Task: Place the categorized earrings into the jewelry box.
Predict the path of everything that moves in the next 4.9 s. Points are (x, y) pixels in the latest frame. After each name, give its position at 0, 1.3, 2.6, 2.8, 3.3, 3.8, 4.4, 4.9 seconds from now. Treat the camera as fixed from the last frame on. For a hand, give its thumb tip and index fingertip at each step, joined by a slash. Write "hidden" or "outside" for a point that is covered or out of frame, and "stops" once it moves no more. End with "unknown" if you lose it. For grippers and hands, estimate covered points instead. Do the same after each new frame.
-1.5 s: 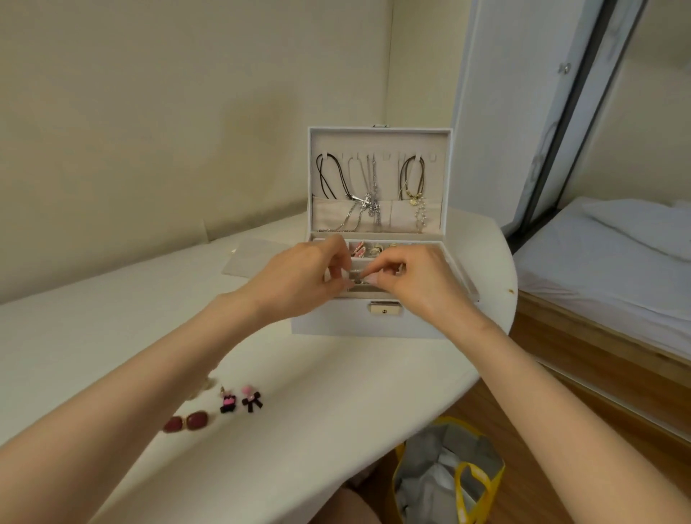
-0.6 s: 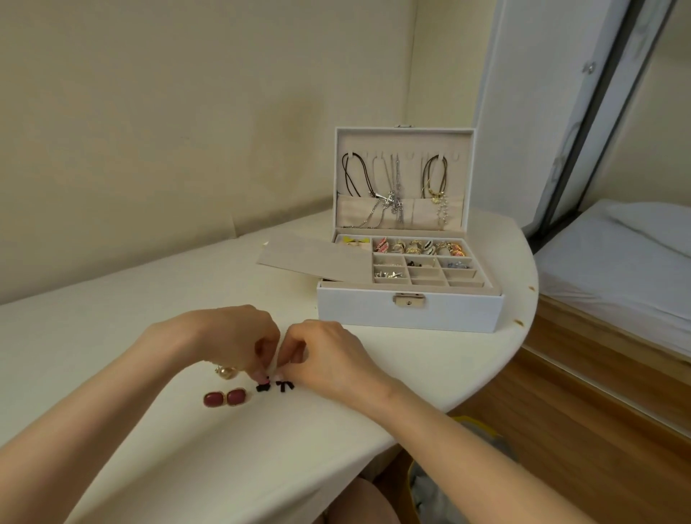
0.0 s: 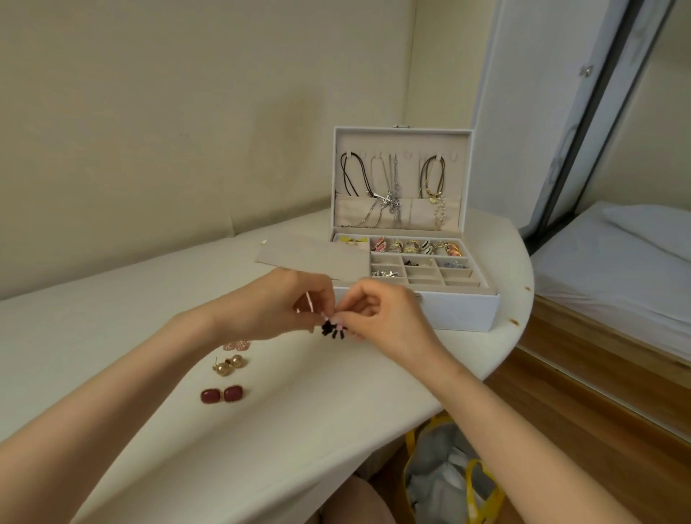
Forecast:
pink and black bow earring: (327, 326) hidden (411, 264) (409, 262) (407, 277) (416, 250) (412, 256) (406, 287)
pink and black bow earring: (339, 330) (421, 273) (416, 286) stops
left hand: (327, 318)/(333, 315) (422, 258)/(413, 250) (415, 258)/(417, 252) (417, 250)/(421, 247) (424, 268)/(419, 259) (426, 241)/(428, 238) (422, 239)/(425, 238) (426, 264)/(427, 260)
right hand: (334, 322)/(341, 316) (426, 269)/(425, 264) (430, 255)/(425, 251) (431, 256)/(425, 251) (432, 254)/(427, 251) (421, 257)/(429, 241) (425, 241)/(426, 246) (438, 246)/(436, 250)

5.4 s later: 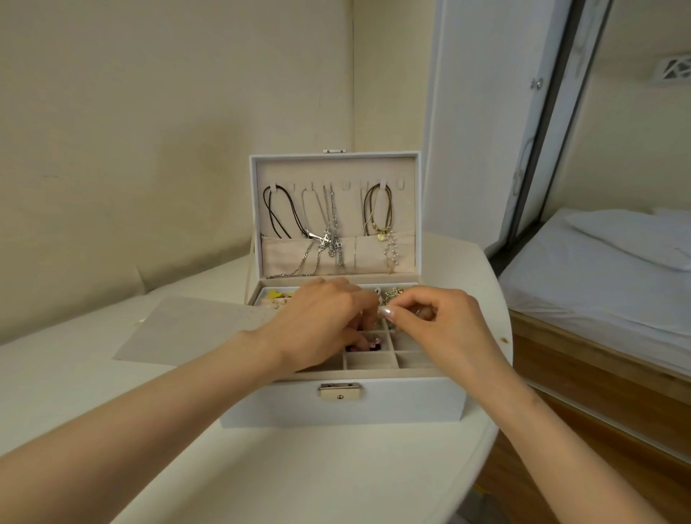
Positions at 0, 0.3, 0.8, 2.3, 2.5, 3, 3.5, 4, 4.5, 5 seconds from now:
white jewelry box: (338, 284) (338, 284) (336, 288) (313, 308) stops
red stone earring: hidden hidden hidden outside outside (257, 441) (379, 367) (381, 375) (375, 383) (375, 383)
red stone earring: hidden hidden hidden outside outside (302, 438) (397, 366) (402, 368) (395, 381) (395, 381)
left hand: (376, 333)/(374, 316) (359, 316)/(364, 315) (289, 424)/(280, 379) outside outside (270, 436)/(250, 427) (382, 363)/(375, 355) (372, 342)/(375, 358) (379, 352)/(386, 348) (139, 372)/(107, 415)
right hand: (382, 309)/(379, 314) (388, 310)/(379, 309) (361, 392)/(367, 376) outside outside (296, 449)/(297, 453) (392, 367)/(388, 361) (405, 357)/(390, 351) (388, 355)/(388, 358) (174, 485)/(169, 468)

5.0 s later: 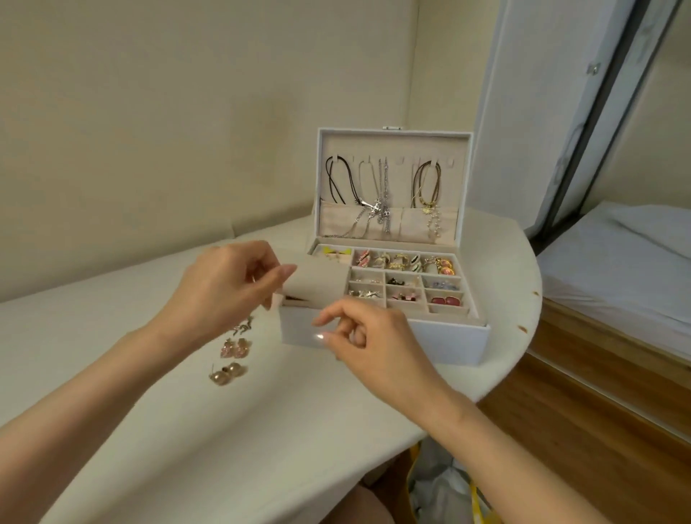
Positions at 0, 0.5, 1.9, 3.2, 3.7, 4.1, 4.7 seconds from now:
gold pearl earring: (219, 377) (217, 376) (357, 296) (360, 308) stops
gold pearl earring: (234, 370) (232, 368) (369, 299) (375, 303) stops
pink and gold earring: (228, 349) (228, 349) (228, 349) (228, 349) (228, 350) (228, 350) (256, 344)
pink and gold earring: (242, 348) (242, 348) (242, 348) (242, 348) (242, 348) (243, 344) (274, 379)
left hand: (297, 263)/(279, 286) (221, 388)/(212, 359) (365, 295)/(358, 286) (321, 253)/(320, 258) (252, 353)/(228, 336) (237, 345)/(235, 336) (263, 342)/(257, 335)
right hand: (317, 334)/(312, 325) (221, 378)/(222, 359) (377, 303)/(362, 302) (373, 292)/(355, 293) (271, 336)/(265, 342) (248, 336)/(242, 334) (266, 378)/(259, 368)

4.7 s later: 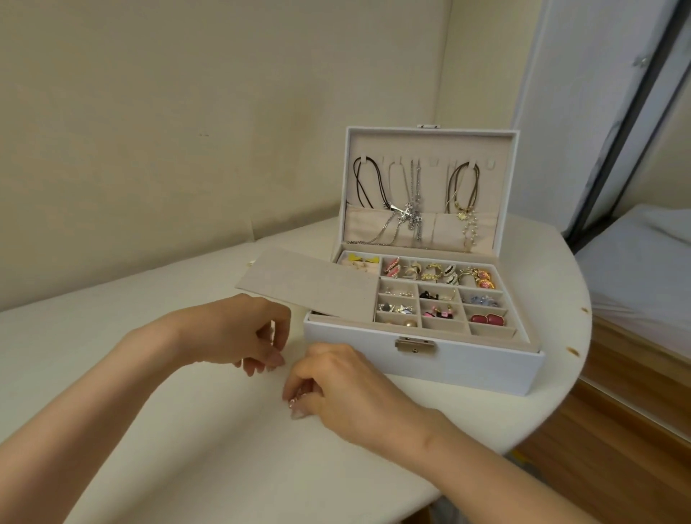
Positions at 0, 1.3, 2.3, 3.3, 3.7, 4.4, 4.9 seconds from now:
pink and gold earring: (274, 362) (410, 279) (443, 288) (440, 310) (439, 324) (430, 327) (430, 327)
pink and gold earring: (294, 403) (433, 327) (459, 288) (469, 288) (468, 287) (454, 315) (441, 332)
left hand: (282, 361)/(276, 353) (412, 280)/(410, 275) (452, 293)/(441, 286) (443, 306)/(441, 303) (453, 322)/(455, 318) (437, 288)/(433, 290) (439, 275)/(425, 278)
right hand: (286, 402)/(278, 390) (429, 331)/(427, 307) (450, 305)/(453, 287) (460, 298)/(466, 288) (458, 296)/(462, 285) (443, 323)/(447, 314) (430, 333)/(433, 324)

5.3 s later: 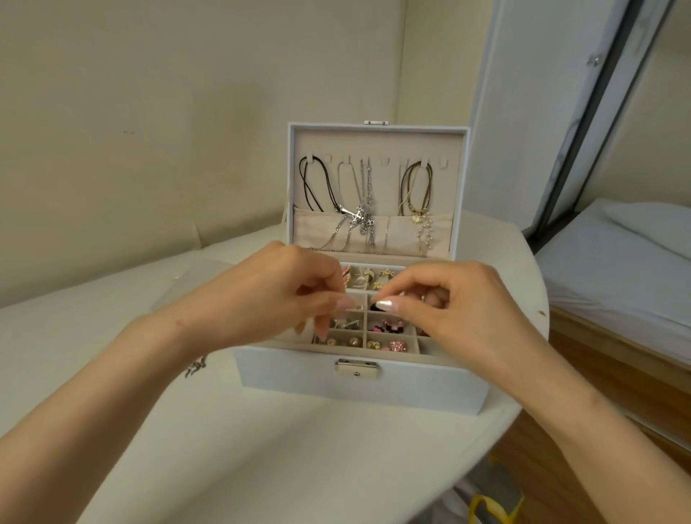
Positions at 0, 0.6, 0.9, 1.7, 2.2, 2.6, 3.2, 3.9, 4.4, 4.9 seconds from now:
silver wavy earring: (192, 368) (192, 368) (185, 369) (183, 430) (285, 404) (398, 314) (441, 341) (451, 354) stops
silver wavy earring: (201, 362) (201, 362) (198, 360) (194, 422) (295, 391) (399, 304) (413, 312) (423, 334) (438, 347) (429, 352)
left hand: (357, 301)/(339, 314) (204, 366)/(179, 347) (202, 368)/(196, 360) (207, 419)/(210, 413) (296, 385)/(303, 380) (402, 302)/(408, 294) (414, 302)/(417, 299) (442, 328)/(438, 325) (450, 339)/(452, 337) (430, 309)/(436, 313)
right hand: (377, 303)/(371, 304) (241, 421)/(235, 413) (240, 425)/(233, 425) (241, 425)/(227, 405) (300, 379)/(294, 368) (405, 307)/(405, 293) (434, 325)/(442, 326) (445, 299)/(463, 313) (462, 287)/(465, 296) (456, 313)/(437, 331)

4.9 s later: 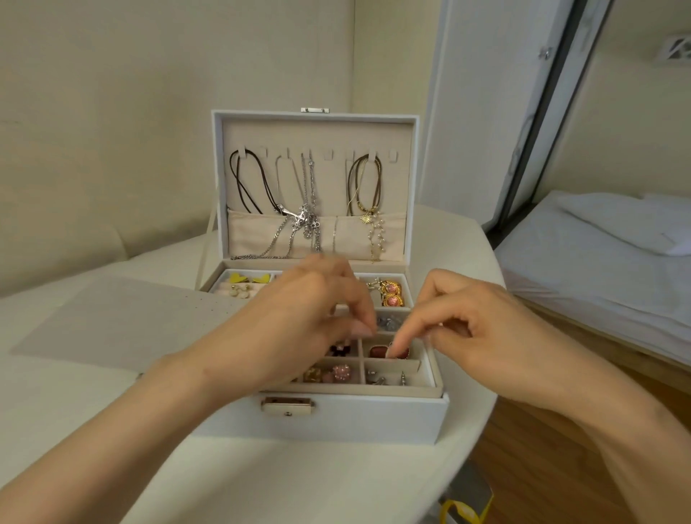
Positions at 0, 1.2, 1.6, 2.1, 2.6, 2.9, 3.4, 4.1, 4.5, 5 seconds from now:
pink and gold earring: (313, 374) (316, 378) (316, 377) (317, 377) (322, 314) (324, 325) (314, 350) (318, 371) (316, 375) (314, 376)
left hand: (375, 327)/(382, 332) (316, 292)/(304, 298) (310, 283)/(300, 290) (300, 275)/(290, 290) (312, 337)/(318, 302) (327, 325)/(329, 315) (328, 354)/(327, 342) (327, 360)/(332, 355) (318, 347)/(328, 358) (326, 351)/(320, 355)
right hand: (405, 330)/(382, 355) (299, 380)/(292, 370) (307, 378)/(292, 377) (310, 378)/(293, 375) (321, 319)/(320, 318) (321, 334)/(327, 332) (342, 335)/(342, 331) (342, 347)/(332, 348) (344, 344)/(337, 347) (340, 359)/(310, 367)

